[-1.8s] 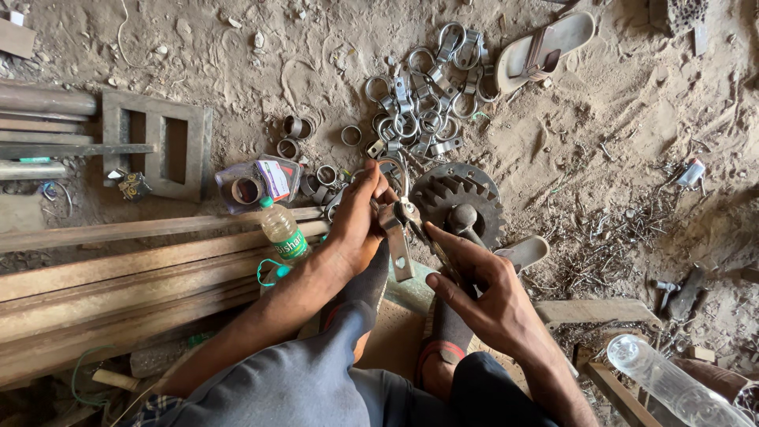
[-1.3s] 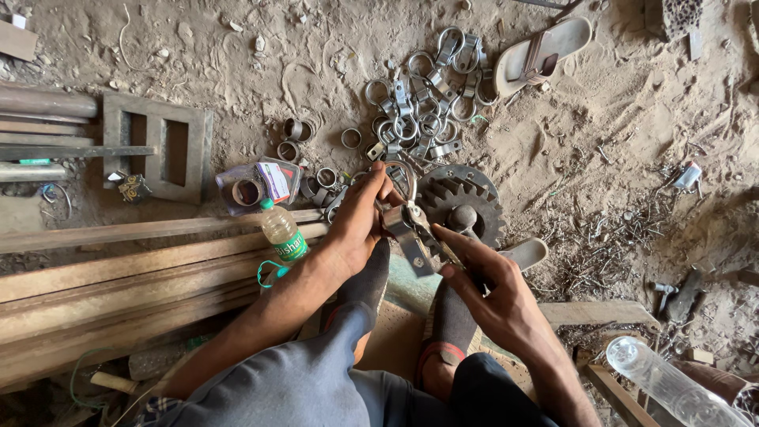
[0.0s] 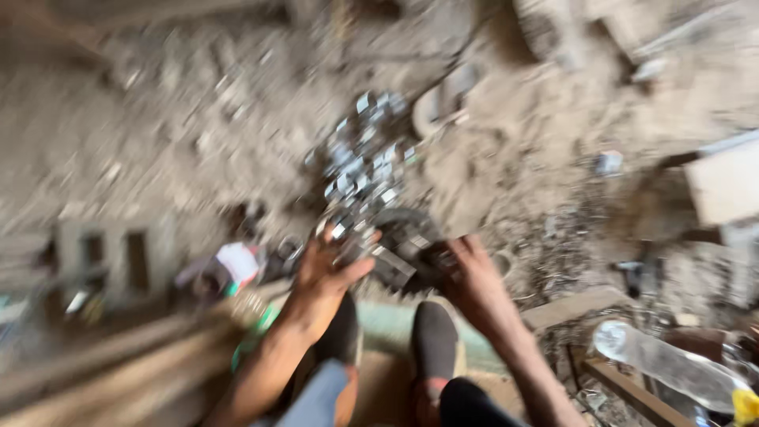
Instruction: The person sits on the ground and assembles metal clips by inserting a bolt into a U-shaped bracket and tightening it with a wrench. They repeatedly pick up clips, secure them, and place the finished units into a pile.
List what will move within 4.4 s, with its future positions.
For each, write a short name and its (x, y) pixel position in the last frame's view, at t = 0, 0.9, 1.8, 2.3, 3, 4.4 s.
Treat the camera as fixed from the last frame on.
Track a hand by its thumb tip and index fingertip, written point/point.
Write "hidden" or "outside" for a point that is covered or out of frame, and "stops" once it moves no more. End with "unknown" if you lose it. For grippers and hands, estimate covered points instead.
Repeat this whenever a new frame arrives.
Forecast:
assembled steel shackle clip: (359, 243) (417, 270) (313, 215) hidden hidden hidden
small steel wrench: hidden (430, 240) hidden hidden (444, 245) (498, 309)
left hand: (365, 265)/(350, 229) (421, 284)/(419, 259) (325, 210)/(320, 202) (364, 210)/(363, 190) (338, 230)/(319, 188) outside
right hand: (439, 275)/(444, 249) (435, 289)/(430, 277) (418, 285)/(435, 221) (428, 270)/(431, 220) (461, 252)/(442, 241) (492, 319)/(498, 294)

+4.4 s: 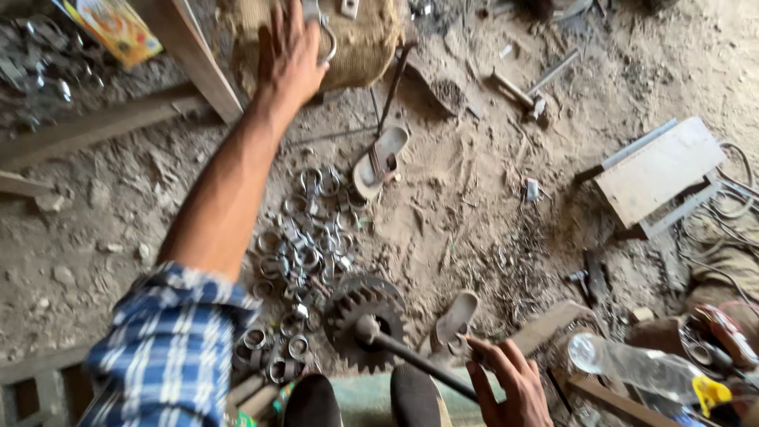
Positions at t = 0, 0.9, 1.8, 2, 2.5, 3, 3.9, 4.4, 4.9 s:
small steel wrench: (476, 351) (375, 336) (420, 334) (423, 336) (424, 305) (413, 320) (389, 328) (382, 332) (371, 344)
U-shaped steel shackle: (320, 42) (290, 349) (367, 317) (370, 307) (331, 301) (330, 300) (348, 299) (341, 303) (310, 307)
flat steel looped bracket with hole: hidden (332, 356) (403, 324) (401, 333) (363, 338) (351, 345) (354, 326) (355, 340) (355, 353)
steel bolt: hidden (322, 338) (409, 312) (408, 308) (360, 310) (352, 318) hidden hidden (345, 334)
left hand: (336, 51)/(325, 9) (258, 327)/(280, 322) (369, 342)/(381, 295) (390, 312)/(394, 268) (347, 301)/(362, 303) (337, 295)/(352, 295) (375, 334)/(342, 317) (350, 319)/(338, 319) (309, 300)/(309, 306)
right hand: (473, 363)/(473, 336) (361, 344)/(360, 342) (430, 319)/(431, 340) (425, 322)/(417, 341) (427, 318)/(412, 299) (424, 335)/(401, 291) (411, 338)/(391, 316) (401, 338)/(385, 327) (386, 356)/(357, 341)

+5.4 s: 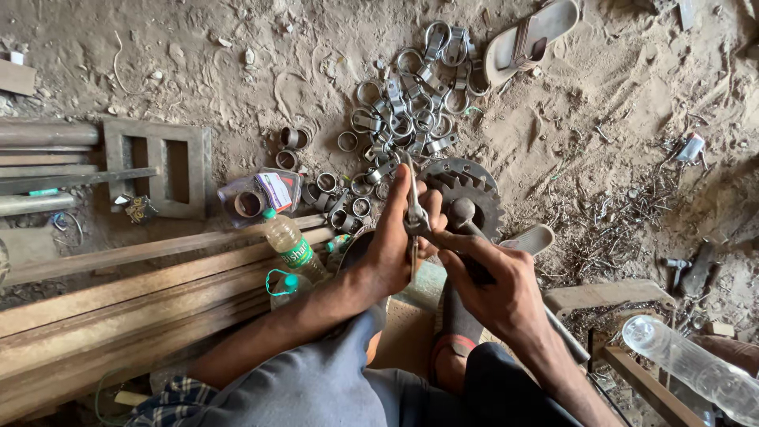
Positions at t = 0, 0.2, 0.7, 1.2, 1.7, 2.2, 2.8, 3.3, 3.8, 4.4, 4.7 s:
small steel wrench: (439, 238) (437, 243) (430, 252) (463, 268) (449, 228) (450, 219) (429, 217) (499, 198) (480, 206) (477, 198) (477, 198)
U-shaped steel shackle: (410, 184) (408, 188) (409, 194) (448, 254) (403, 170) (414, 180) (390, 153) (411, 156) (428, 167) (444, 188) (439, 187)
flat steel looped bracket with hole: (413, 254) (412, 259) (405, 269) (422, 283) hidden hidden (406, 228) (399, 237) (416, 230) (433, 256) (428, 254)
steel bolt: (415, 221) (416, 226) (408, 238) (417, 221) (424, 205) (416, 195) (407, 184) (420, 202) (438, 213) (453, 234) (448, 235)
left hand: (396, 169)/(419, 198) (390, 168)/(419, 202) (400, 184)/(414, 212) (466, 283)/(433, 265) (416, 187)/(396, 190) (429, 200)/(403, 194) (384, 154)/(401, 165) (414, 188)/(402, 177) (438, 227)/(423, 185) (436, 234)/(431, 205) (430, 232)/(424, 207)
right hand: (445, 258)/(440, 238) (449, 256)/(441, 235) (441, 266)/(434, 245) (489, 297)/(445, 287) (477, 264)/(459, 226) (472, 257)/(459, 222) (460, 279)/(432, 250) (523, 215)/(508, 194) (485, 225)/(490, 200) (465, 242)/(467, 232) (456, 249)/(459, 235)

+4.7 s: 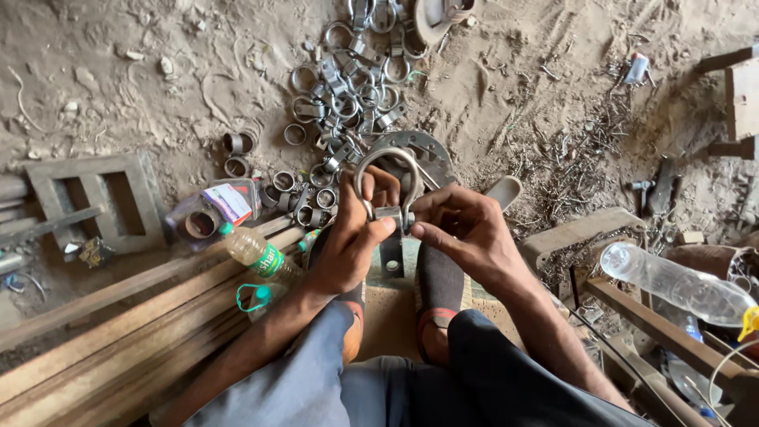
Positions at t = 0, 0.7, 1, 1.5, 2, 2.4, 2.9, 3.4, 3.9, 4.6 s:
U-shaped steel shackle: (387, 176) (387, 179) (385, 181) (385, 182) (385, 182) (384, 183) (396, 181) (379, 165) (378, 166) (370, 178)
flat steel looped bracket with hole: (390, 244) (391, 246) (388, 248) (388, 249) (390, 248) (387, 250) (384, 260) (408, 234) (389, 199) (386, 206)
steel bolt: (407, 221) (408, 219) (405, 220) (404, 221) (408, 221) (404, 222) (407, 220) (412, 201) hidden hidden
left hand: (388, 223)/(377, 198) (390, 225)/(376, 202) (388, 227)/(373, 203) (386, 229)/(371, 207) (387, 230)/(372, 204) (384, 231)/(370, 207) (384, 212)/(385, 193) (386, 205)/(375, 191) (392, 207)/(386, 181) (393, 214)/(371, 200)
right hand: (418, 232)/(419, 216) (414, 235)/(417, 225) (414, 226)/(416, 222) (413, 225)/(414, 221) (412, 233)/(412, 220) (413, 232)/(415, 220) (419, 239)/(412, 232) (455, 212)/(428, 218) (437, 206)/(421, 178) (441, 217)/(406, 201)

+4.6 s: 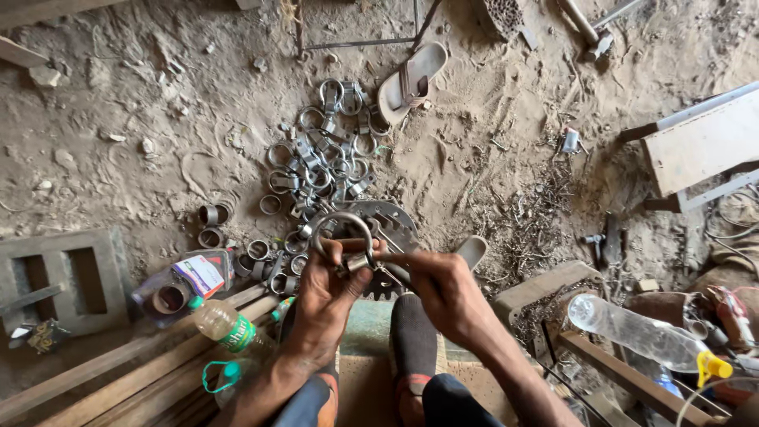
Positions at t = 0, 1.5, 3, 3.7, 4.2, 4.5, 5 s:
U-shaped steel shackle: (343, 237) (443, 233) (252, 222) (304, 238) stops
flat steel looped bracket with hole: (359, 263) (435, 269) (421, 268) (385, 270) (381, 269) (385, 264) (408, 252)
steel bolt: hidden hidden (271, 238) (315, 249) (327, 252) (330, 248) (340, 255)
left hand: (367, 271)/(345, 259) (397, 285)/(394, 294) (264, 240)/(267, 228) (314, 256)/(322, 251) (327, 261)/(332, 254) (330, 256)/(333, 251) (345, 259)/(347, 255)
right hand: (413, 271)/(379, 258) (459, 259)/(435, 269) (423, 237)/(405, 251) (372, 269)/(383, 246) (377, 267)/(388, 243) (402, 255)/(403, 242) (436, 244)/(429, 234)

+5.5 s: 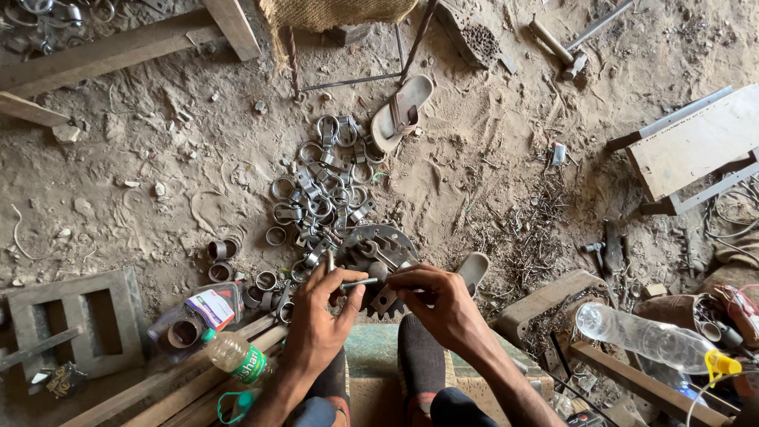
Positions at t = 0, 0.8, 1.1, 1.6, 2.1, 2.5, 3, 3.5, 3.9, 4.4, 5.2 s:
U-shaped steel shackle: (328, 262) (350, 269) (357, 269) (369, 259) (367, 257) stops
steel bolt: (361, 282) (377, 291) (385, 290) (399, 286) (396, 284) (398, 283) (418, 276) (409, 277) (404, 271) (401, 272) (395, 270)
left hand: (363, 288)/(361, 279) (381, 294)/(376, 286) (389, 293)/(384, 286) (402, 292)/(401, 279) (404, 290)/(401, 275) (404, 291)/(403, 277) (399, 293)/(398, 269) (395, 287)/(394, 267) (387, 283)/(389, 263) stops
right hand: (398, 295)/(388, 282) (401, 298)/(399, 282) (411, 295)/(409, 280) (426, 284)/(425, 281) (444, 276)/(424, 266) (428, 287)/(422, 263) (442, 279)/(447, 270) (458, 269)/(432, 256) (471, 269)/(450, 256) (472, 270)/(442, 250) (458, 269)/(437, 250)

